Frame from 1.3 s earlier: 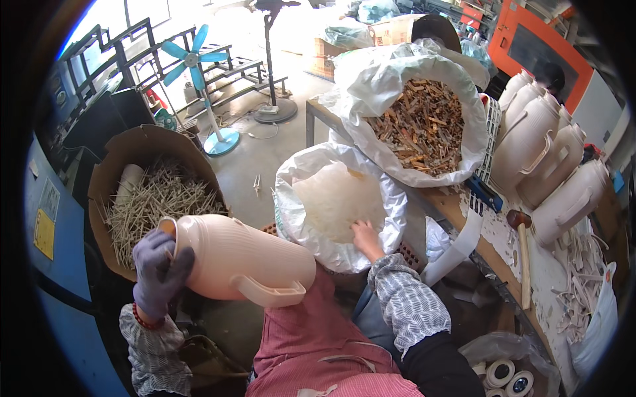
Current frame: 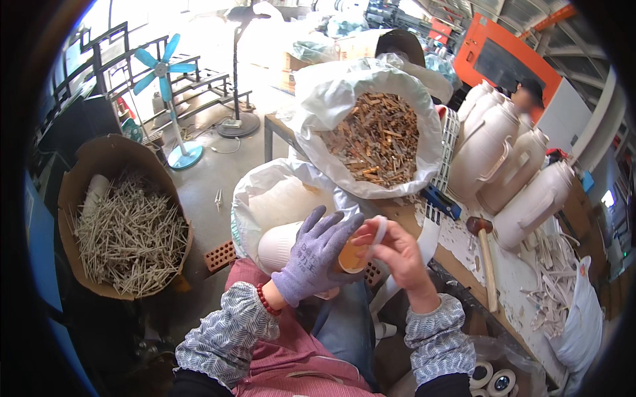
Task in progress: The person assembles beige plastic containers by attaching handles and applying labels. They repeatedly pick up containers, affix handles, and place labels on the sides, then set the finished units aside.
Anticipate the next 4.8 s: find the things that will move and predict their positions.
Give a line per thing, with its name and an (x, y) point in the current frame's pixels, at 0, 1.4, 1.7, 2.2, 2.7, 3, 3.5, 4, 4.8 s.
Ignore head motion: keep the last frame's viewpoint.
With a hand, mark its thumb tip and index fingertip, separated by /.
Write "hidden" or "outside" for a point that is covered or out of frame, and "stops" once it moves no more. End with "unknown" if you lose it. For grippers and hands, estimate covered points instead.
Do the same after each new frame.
beige plastic thermos shell: (303, 253) (302, 255) (302, 259) (259, 236) (302, 337) (313, 349) (308, 355) (307, 355) (311, 353)
translucent sealing ring: (372, 234) (352, 268) (349, 280) hidden hidden hidden hidden hidden hidden
small copper-colored trim strip: hidden hidden hidden hidden (393, 174) (354, 218) (294, 310) (295, 311) (305, 314)
left hand: (357, 272)/(359, 217) (353, 283)/(364, 240) (351, 291)/(368, 253) (212, 236)/(176, 191) (265, 317)/(269, 287) (293, 320)/(293, 309) (285, 321)/(292, 313) (285, 321)/(292, 314) (291, 317)/(292, 313)
right hand: (373, 245)/(365, 223) (347, 273)/(344, 266) (346, 283)/(343, 279) (389, 189)/(385, 184) (395, 175)/(393, 172) (356, 226)/(360, 219) (308, 317)/(305, 308) (308, 319)/(305, 306) (338, 222)/(336, 218)

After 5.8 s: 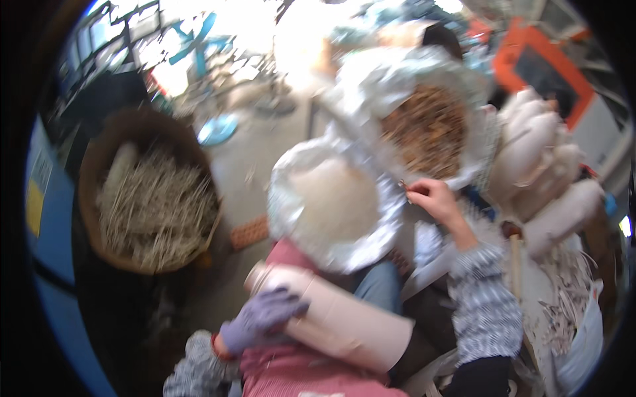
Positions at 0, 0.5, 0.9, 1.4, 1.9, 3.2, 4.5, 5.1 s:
beige plastic thermos shell: (333, 318) (324, 318) (325, 318) (392, 313) (433, 267) (433, 239) (286, 223) (322, 280)
wooden-handled mallet: (516, 260) (516, 260) (516, 260) (516, 260) (517, 220) (513, 276) stops
round beige base cap with black center: hidden hidden hidden hidden hidden outside (418, 269) (422, 291)
small copper-colored trim strip: (404, 188) (311, 332) (314, 334) hidden hidden hidden hidden hidden
left hand: (297, 338)/(309, 305) (300, 341)/(303, 310) (294, 342)/(306, 323) (346, 270)/(356, 252) (407, 192)/(403, 198) (394, 217)/(391, 202) (200, 253)/(206, 245) (258, 274)/(261, 259)
right hand: (409, 197)/(407, 190) (323, 341)/(315, 331) (318, 347)/(310, 332) (431, 288)/(423, 276) (508, 212)/(513, 208) outside (442, 268)/(432, 252) (398, 331)/(414, 314)

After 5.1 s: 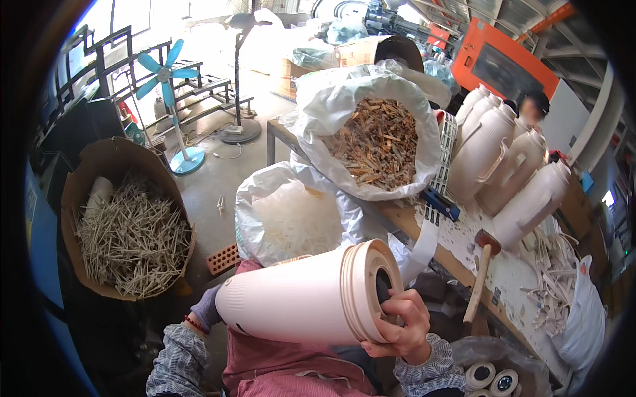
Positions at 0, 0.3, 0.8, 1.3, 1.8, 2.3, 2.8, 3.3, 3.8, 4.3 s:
beige plastic thermos shell: (295, 298) (269, 284) (295, 262) (308, 321) (307, 279) (321, 305) (314, 322) (314, 322) (314, 322) (311, 343)
round beige base cap with black center: (374, 291) (376, 272) (379, 237) hidden hidden hidden hidden hidden hidden hidden
beige U-shaped carry handle: hidden hidden hidden hidden hidden (518, 276) (382, 124) (395, 180) (346, 213) (294, 244)
left hand: (233, 296)/(235, 281) (212, 312)/(201, 273) (204, 262)/(207, 254) (259, 306)/(274, 293) (292, 253)/(293, 235) (328, 334)/(315, 319) (342, 211)/(342, 177) (345, 235)/(346, 211) (299, 265)/(299, 267) (277, 311)/(282, 312)
right hand: (358, 331)/(368, 313) (359, 256)/(347, 257) (369, 275)/(377, 255) (337, 292)/(331, 287) (510, 258)/(518, 256) (515, 289)/(523, 278) (422, 270)/(412, 233) (408, 248)/(406, 234) (358, 286)/(353, 266) (335, 301)/(327, 285)

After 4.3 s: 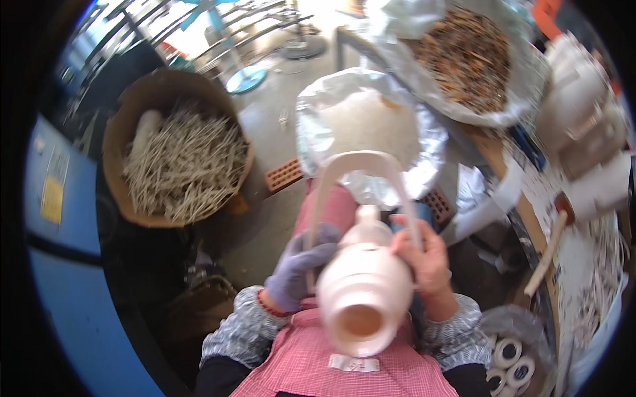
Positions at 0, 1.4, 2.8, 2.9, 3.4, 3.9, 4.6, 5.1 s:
beige plastic thermos shell: (365, 288) (588, 203) (603, 155) stops
beige plastic thermos shell: hidden hidden hidden hidden (235, 377) (211, 312) (348, 143) (246, 197)
beige U-shaped carry handle: (363, 161) (533, 225) hidden hidden hidden hidden hidden hidden
long white strip of labels: (509, 189) (509, 189) (502, 183) (499, 189) (500, 204) (506, 194) stops
left hand: (331, 244)/(337, 244) (344, 233)/(357, 218) (248, 234)/(246, 225) (253, 234)/(252, 225) (244, 351)/(232, 345) (214, 322)/(210, 320) (198, 237)/(171, 118) (161, 168)/(164, 168)
right hand: (403, 239)/(395, 216) (613, 253)/(622, 238) (506, 155)/(511, 143) (507, 160)/(510, 148) (450, 189)/(446, 183) (318, 228)/(311, 223) (391, 179)/(391, 177) (361, 151)/(370, 146)

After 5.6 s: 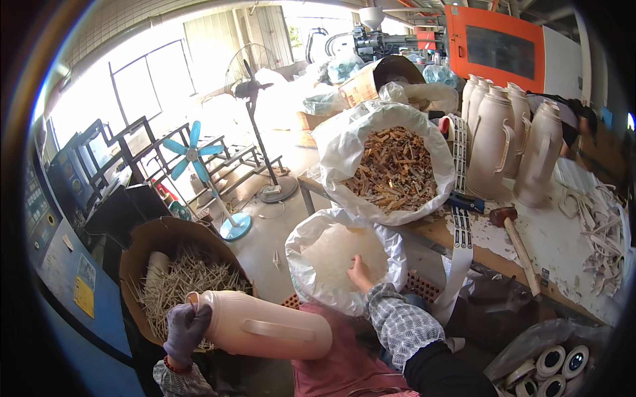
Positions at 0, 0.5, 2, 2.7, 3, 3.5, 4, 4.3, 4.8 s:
beige plastic thermos shell: (260, 326) (259, 325) (328, 294) (329, 286) (331, 325) (334, 327) (333, 330) (333, 330) (323, 358)
translucent sealing ring: hidden (367, 278) (374, 289) hidden hidden hidden hidden hidden hidden
small dark label sticker: hidden hidden hidden hidden (449, 230) (346, 317) (327, 320) (333, 314) hidden
long white strip of labels: (461, 253) (461, 253) (461, 253) (454, 257) (445, 257) (447, 251) stops
left hand: (203, 311)/(199, 326) (220, 288)/(208, 287) (378, 305)/(373, 261) (331, 294)/(317, 281) (312, 262)/(300, 265) (314, 304)/(305, 278) (320, 318)/(310, 291) (317, 320)/(309, 293) (306, 336)/(299, 324)
right hand: (343, 273)/(349, 263) (374, 271)/(371, 268) (378, 295)/(372, 293) (448, 235)/(445, 227) (449, 233)/(449, 227) (356, 311)/(357, 310) (333, 316)/(338, 315) (328, 315)/(338, 307) (362, 243)/(359, 239)

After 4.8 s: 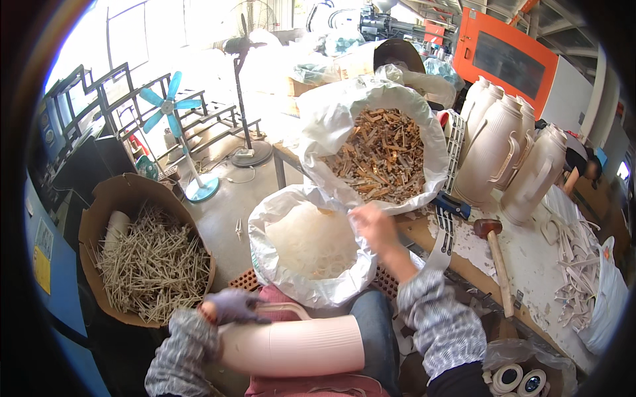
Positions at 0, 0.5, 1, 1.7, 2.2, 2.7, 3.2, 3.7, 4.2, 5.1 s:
beige plastic thermos shell: (288, 345) (321, 361) (326, 361) (324, 367) (325, 366) (333, 365) (316, 354) (310, 361) (310, 362) (308, 349)
small copper-colored trim strip: hidden (386, 188) (308, 302) (316, 324) (316, 325) (328, 329) hidden hidden hidden hidden
small copper-colored trim strip: hidden hidden hidden hidden hidden hidden (393, 194) (297, 320) (305, 356) hidden
left hand: (272, 320)/(266, 303) (297, 333)/(300, 321) (306, 311)/(306, 300) (304, 335)/(312, 322) (305, 334)/(314, 322) (314, 331)/(317, 326) (292, 369)/(299, 352) (303, 328)/(298, 299) (304, 345)/(312, 307) (293, 383)/(295, 362)
right hand: (351, 226)/(348, 220) (380, 198)/(379, 188) (315, 308)/(313, 299) (330, 330)/(326, 322) (332, 330)/(324, 320) (369, 217)/(364, 211) (386, 196)/(387, 191) (318, 329)/(301, 321) (311, 353)/(299, 348) (307, 382)/(306, 365)

